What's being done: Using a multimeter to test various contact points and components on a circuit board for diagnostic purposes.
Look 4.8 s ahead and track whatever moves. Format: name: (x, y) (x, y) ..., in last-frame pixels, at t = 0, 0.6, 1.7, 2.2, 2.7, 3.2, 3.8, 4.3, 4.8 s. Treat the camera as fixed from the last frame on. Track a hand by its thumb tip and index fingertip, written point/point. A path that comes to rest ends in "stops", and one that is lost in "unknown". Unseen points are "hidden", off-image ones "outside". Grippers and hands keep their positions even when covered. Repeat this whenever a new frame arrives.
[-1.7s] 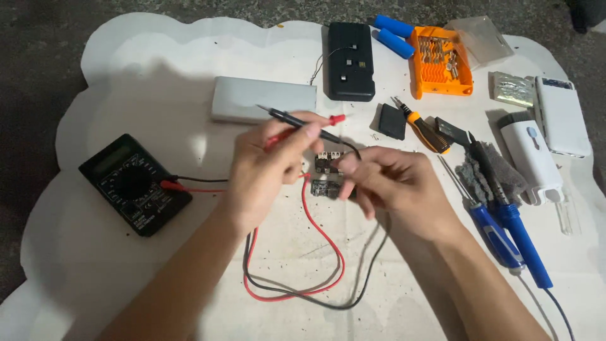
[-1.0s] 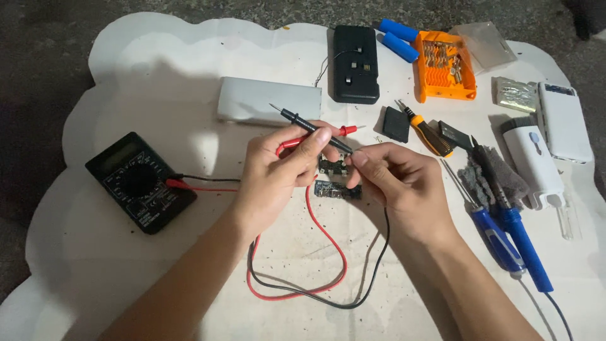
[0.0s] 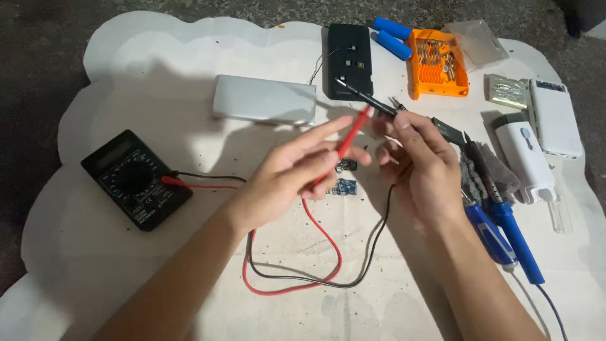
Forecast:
red multimeter probe: (348, 140) (371, 158) (343, 143) (312, 159) (297, 159) (300, 160) (303, 158) (304, 164) (304, 169)
black multimeter probe: (374, 102) (376, 101) (403, 111) (401, 135) (373, 149) (366, 152) (358, 157) (360, 156) (357, 163)
left hand: (333, 159)/(354, 116) (362, 191)/(380, 174) (333, 146)/(334, 134) (320, 156)/(316, 153) (309, 162)/(293, 157) (309, 160)/(293, 157) (315, 158)/(298, 154) (314, 167)/(298, 161) (318, 170)/(297, 164)
right hand: (398, 124)/(394, 120) (390, 129)/(395, 111) (436, 119)/(433, 124) (425, 121)/(419, 116) (382, 123)/(380, 128) (369, 132)/(365, 130) (359, 139)/(358, 139) (362, 136)/(360, 137) (355, 144)/(357, 145)

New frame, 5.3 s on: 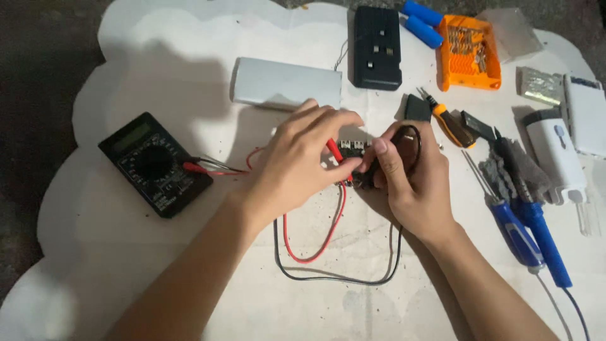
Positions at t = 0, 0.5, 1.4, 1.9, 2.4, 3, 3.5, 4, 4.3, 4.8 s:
red multimeter probe: (339, 158) (326, 152) (350, 150) (341, 145) (337, 147) (340, 152) (339, 151) (335, 138) stops
black multimeter probe: (381, 156) (384, 154) (381, 149) (387, 146) (387, 143) (382, 145) (389, 146) (393, 143) (389, 146) (390, 139)
left hand: (358, 160)/(360, 126) (365, 171)/(367, 109) (364, 165)/(365, 111) (352, 139)/(349, 145) (347, 149)/(344, 147) (345, 162)/(345, 154) (346, 161)/(348, 157) (342, 147)/(345, 138) (344, 145)/(344, 137) (342, 141)/(344, 135)
right hand: (381, 141)/(384, 144) (382, 137)/(385, 140) (378, 133)/(381, 134) (385, 128)/(384, 132) (376, 133)/(378, 138) (374, 138)/(377, 152) (385, 127)/(385, 148) (389, 124)/(385, 140) (380, 128)/(380, 142) (380, 126)/(382, 137)

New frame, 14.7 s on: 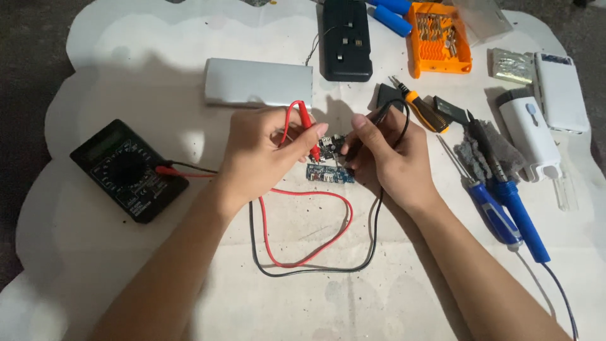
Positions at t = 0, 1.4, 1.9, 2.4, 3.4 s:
left hand: (316, 134)/(314, 133) (318, 130)/(312, 135) (320, 129)/(314, 135) (322, 127)/(316, 131) (315, 117)/(306, 124)

